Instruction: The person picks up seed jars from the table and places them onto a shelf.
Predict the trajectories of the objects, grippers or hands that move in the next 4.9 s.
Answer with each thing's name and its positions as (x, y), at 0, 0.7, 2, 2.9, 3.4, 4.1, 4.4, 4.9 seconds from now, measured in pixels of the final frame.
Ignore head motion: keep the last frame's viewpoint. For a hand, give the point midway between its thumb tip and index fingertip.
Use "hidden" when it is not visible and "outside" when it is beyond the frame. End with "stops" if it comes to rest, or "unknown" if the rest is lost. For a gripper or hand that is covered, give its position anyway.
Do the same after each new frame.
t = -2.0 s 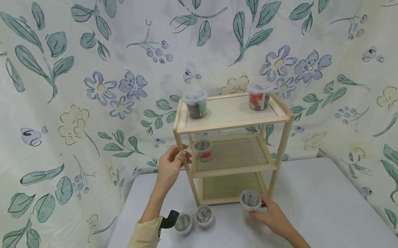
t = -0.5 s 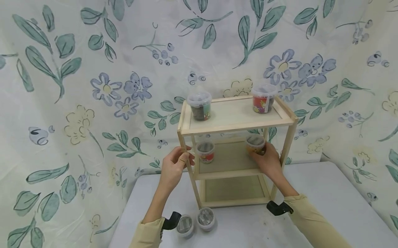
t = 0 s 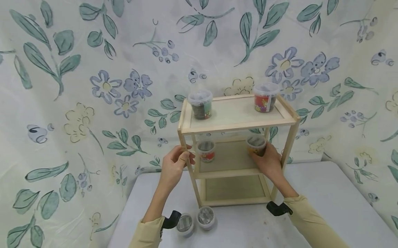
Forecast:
right hand: (244, 147) (245, 147) (247, 149) (239, 186) (214, 212) (198, 215) (194, 216) (194, 216)

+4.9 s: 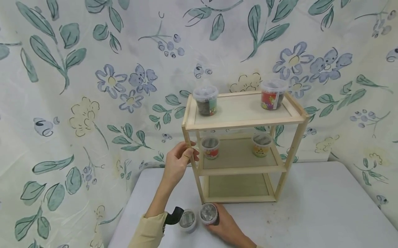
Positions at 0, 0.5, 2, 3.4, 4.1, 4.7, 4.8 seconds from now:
small clear seed jar: (209, 215) (209, 215) (217, 179) stops
right hand: (197, 212) (197, 213) (207, 174) (207, 176) (213, 192) (192, 209) (188, 212)

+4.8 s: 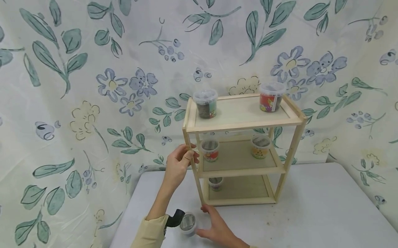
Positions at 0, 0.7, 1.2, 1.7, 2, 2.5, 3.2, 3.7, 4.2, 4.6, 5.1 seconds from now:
small clear seed jar: (188, 224) (185, 227) (185, 228) (187, 231) (191, 231) (193, 233) (208, 220) (238, 194) (255, 179) stops
right hand: (189, 214) (173, 224) (173, 227) (177, 229) (179, 229) (181, 230) (196, 218) (227, 192) (243, 175) stops

